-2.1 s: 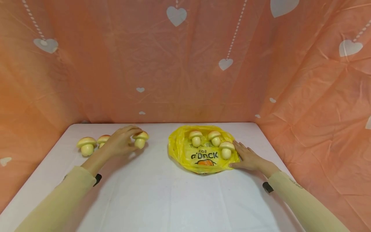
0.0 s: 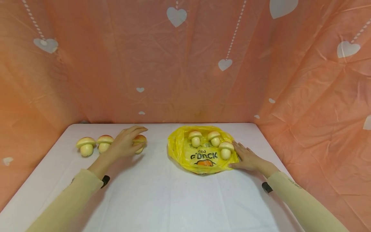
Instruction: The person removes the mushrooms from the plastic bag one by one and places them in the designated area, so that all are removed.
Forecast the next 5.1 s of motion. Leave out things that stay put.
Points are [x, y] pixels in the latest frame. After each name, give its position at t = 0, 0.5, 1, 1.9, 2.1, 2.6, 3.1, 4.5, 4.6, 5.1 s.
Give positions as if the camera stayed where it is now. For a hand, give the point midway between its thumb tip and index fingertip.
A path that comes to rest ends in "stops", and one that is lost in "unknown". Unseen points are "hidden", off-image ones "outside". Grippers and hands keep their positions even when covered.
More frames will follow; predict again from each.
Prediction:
cream toy mushroom with reddish cap: [195, 139] [195, 139] [195, 139] [196, 138] [196, 138] [196, 138] [195, 138] [181, 139] [178, 140] [159, 147]
left hand: [144, 136] [167, 131] [187, 132] [196, 138] [196, 139] [196, 139] [195, 138] [180, 140] [177, 141] [158, 148]

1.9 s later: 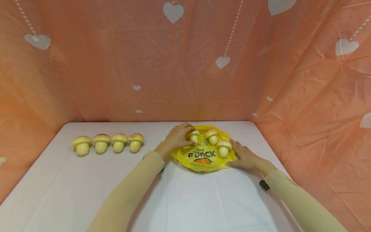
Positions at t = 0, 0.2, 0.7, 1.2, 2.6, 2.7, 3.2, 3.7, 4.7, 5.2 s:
cream toy mushroom with reddish cap: [194, 137] [194, 136] [194, 137] [193, 136] [178, 137] [176, 139] [156, 146] [136, 157] [85, 163] [85, 166]
left hand: [194, 137] [194, 137] [194, 137] [193, 136] [177, 138] [174, 140] [155, 147] [134, 158] [86, 164] [83, 168]

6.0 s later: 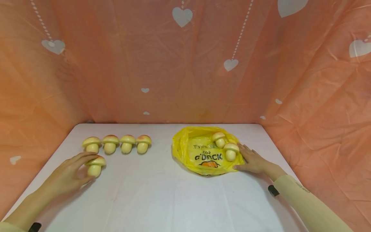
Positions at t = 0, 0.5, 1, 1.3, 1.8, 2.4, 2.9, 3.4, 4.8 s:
left hand: [93, 168] [96, 168] [105, 159] [122, 151] [152, 138] [188, 133] [210, 138] [228, 144] [231, 151]

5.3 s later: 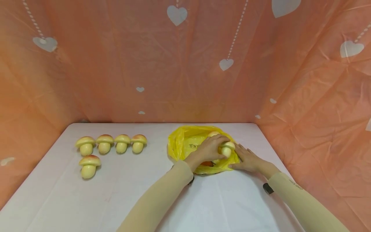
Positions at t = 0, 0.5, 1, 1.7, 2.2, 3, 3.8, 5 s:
cream toy mushroom with reddish cap: [227, 149] [228, 145] [222, 144] [193, 147] [167, 147] [129, 152] [110, 163] [108, 167]
left hand: [227, 148] [227, 146] [221, 145] [191, 148] [165, 149] [127, 153] [110, 163] [108, 168]

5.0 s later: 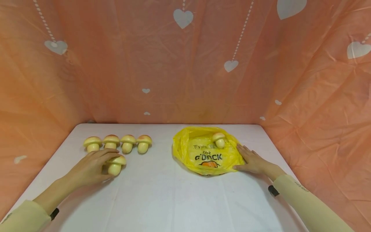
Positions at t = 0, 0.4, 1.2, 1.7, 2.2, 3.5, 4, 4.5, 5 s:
left hand: [115, 167] [116, 164] [146, 139] [176, 132] [203, 133] [220, 139] [222, 139] stops

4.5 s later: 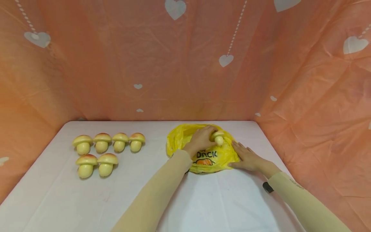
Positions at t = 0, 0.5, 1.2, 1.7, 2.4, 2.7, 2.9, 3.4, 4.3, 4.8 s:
cream toy mushroom with reddish cap: [219, 137] [219, 138] [216, 138] [216, 138] [207, 140] [192, 141] [180, 143] [156, 149] [130, 161] [126, 166]
left hand: [216, 136] [218, 138] [216, 138] [216, 138] [206, 141] [191, 142] [180, 144] [156, 150] [130, 161] [127, 165]

